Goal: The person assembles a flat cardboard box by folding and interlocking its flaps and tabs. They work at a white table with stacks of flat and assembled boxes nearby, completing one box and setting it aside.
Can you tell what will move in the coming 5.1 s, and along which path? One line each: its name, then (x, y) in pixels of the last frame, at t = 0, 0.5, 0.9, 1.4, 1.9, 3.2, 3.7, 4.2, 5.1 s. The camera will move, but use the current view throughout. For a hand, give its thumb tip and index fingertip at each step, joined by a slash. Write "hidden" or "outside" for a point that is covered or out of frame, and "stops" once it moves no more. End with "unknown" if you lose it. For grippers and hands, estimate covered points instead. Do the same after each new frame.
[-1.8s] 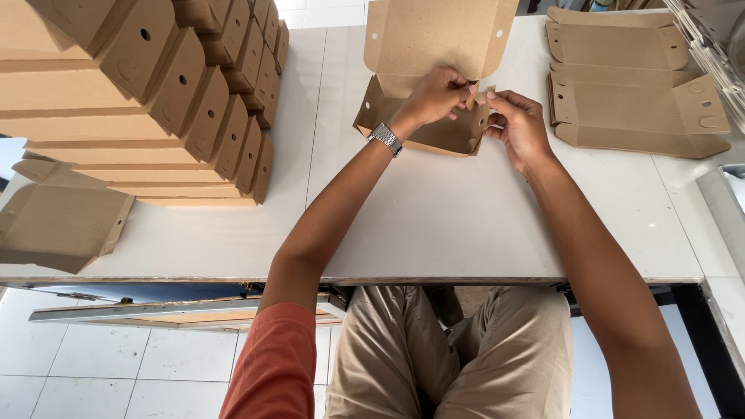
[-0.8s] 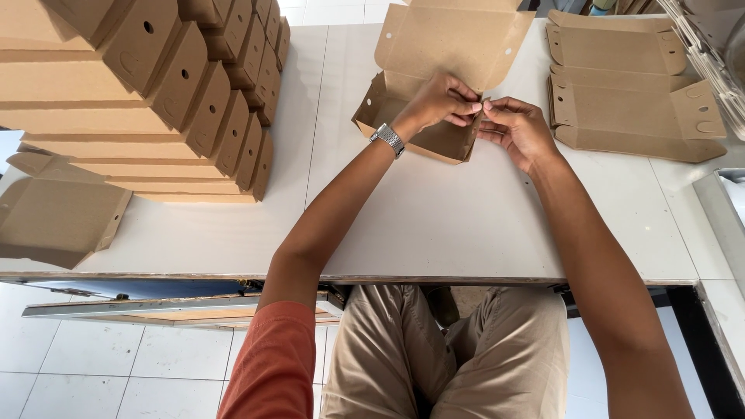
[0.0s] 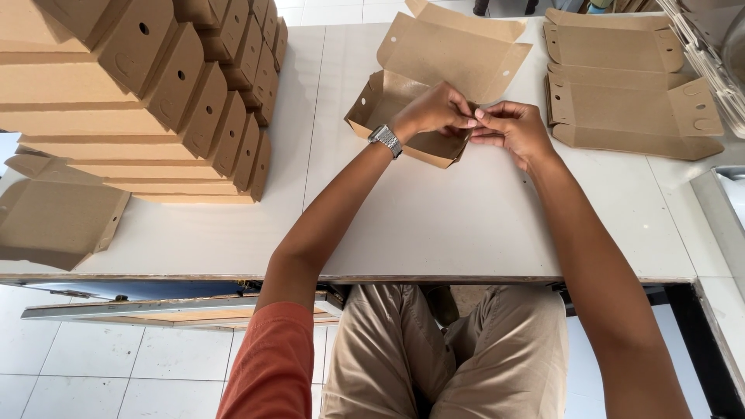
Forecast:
brown cardboard clamshell box: (431, 86) (434, 86) (444, 77) (444, 116) (436, 123) (425, 109) stops
left hand: (477, 127)/(474, 118) (454, 121)/(453, 118) (428, 132)/(433, 122) (395, 140)/(392, 131) (467, 155)/(444, 135) (479, 124)/(470, 120) (477, 121)/(470, 116) (476, 125)/(471, 120) (473, 121)/(478, 112)
right hand: (475, 113)/(478, 116) (496, 106)/(489, 114) (527, 97)/(519, 86) (511, 88)/(507, 96) (483, 123)/(489, 121) (491, 115)/(488, 113) (490, 115)/(490, 118) (490, 114)/(491, 121) (490, 123)/(490, 118)

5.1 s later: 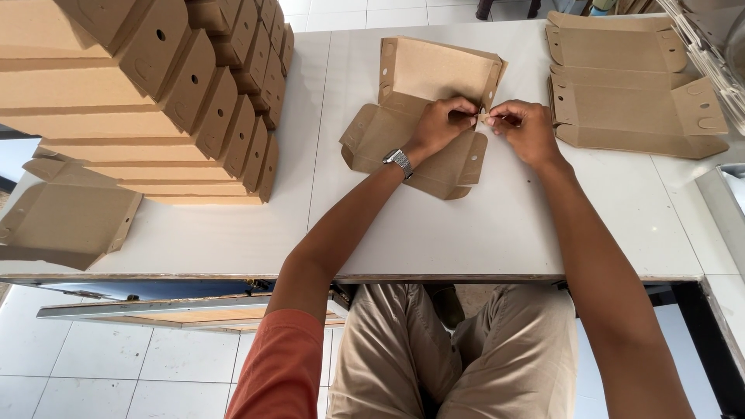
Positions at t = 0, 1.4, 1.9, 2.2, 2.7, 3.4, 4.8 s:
brown cardboard clamshell box: (424, 112) (407, 103) (457, 74) (457, 82) (457, 80) (478, 100) (481, 136)
left hand: (474, 121)/(479, 112) (461, 125)/(471, 96) (437, 117)/(445, 131) (437, 102)/(453, 116) (406, 87)/(404, 55) (428, 90)/(424, 78) (443, 92)/(422, 34)
right hand: (491, 123)/(490, 119) (513, 95)/(508, 85) (559, 78)/(551, 72) (527, 87)/(523, 89) (514, 107)/(528, 85) (550, 72)/(564, 59) (548, 83)/(553, 66)

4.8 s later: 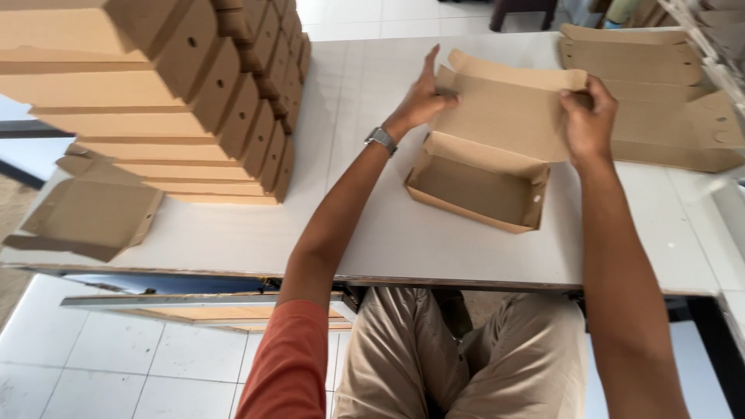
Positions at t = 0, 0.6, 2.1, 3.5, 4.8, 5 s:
brown cardboard clamshell box: (494, 144) (463, 96) (454, 84) (461, 83) stops
left hand: (457, 100)/(438, 44) (500, 119)/(484, 108) (497, 145)/(483, 128) (505, 117)/(490, 121) (499, 119)/(492, 123) (489, 118)/(495, 123)
right hand: (563, 93)/(568, 76) (542, 124)/(536, 102) (516, 130)/(496, 121) (508, 128)/(511, 106) (511, 118)/(520, 110) (509, 123)/(511, 118)

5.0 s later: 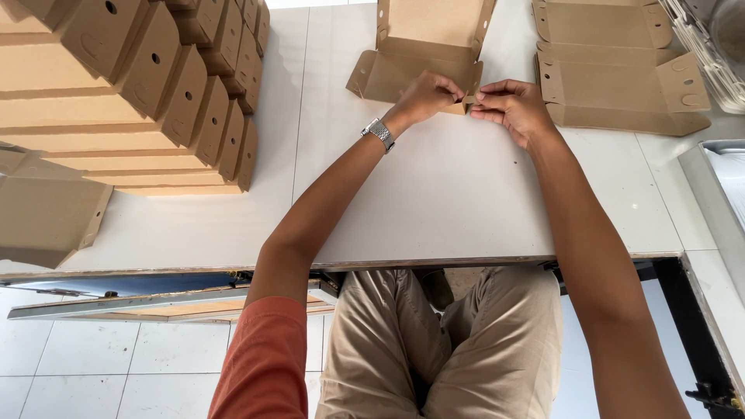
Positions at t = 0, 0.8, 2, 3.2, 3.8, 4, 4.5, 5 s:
brown cardboard clamshell box: (424, 51) (425, 56) (423, 58) (459, 70) (441, 72) (423, 80) (433, 87) (428, 79)
left hand: (457, 95)/(463, 99) (466, 106)/(463, 107) (480, 97)/(437, 101) (415, 107)/(390, 74) (352, 22)/(380, 4) (357, 12)/outside (485, 20)/(430, 47) (493, 46)/(492, 47)
right hand: (478, 99)/(480, 94) (478, 106)/(478, 108) (471, 90)/(469, 110) (589, 35)/(579, 24) (605, 44)/(579, 53) (570, 38)/(564, 25) (515, 53)/(516, 50) (504, 55)/(507, 54)

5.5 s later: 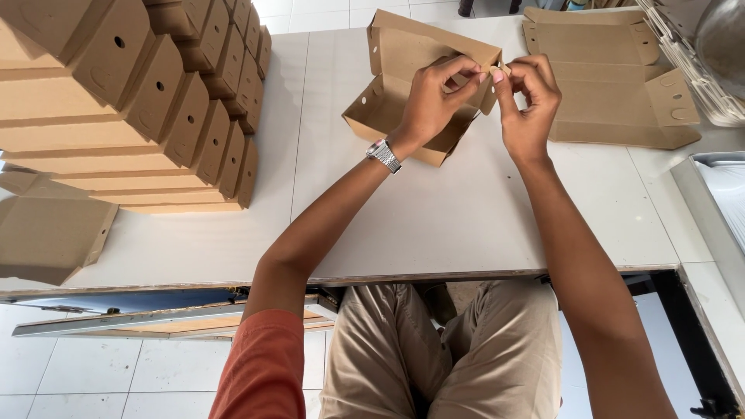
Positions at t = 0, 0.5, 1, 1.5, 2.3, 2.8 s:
right hand: (499, 70)/(500, 82) (500, 70)/(499, 82) (489, 76)/(490, 84) (491, 79)/(491, 79) (487, 79)/(491, 84) (486, 77)/(486, 77)

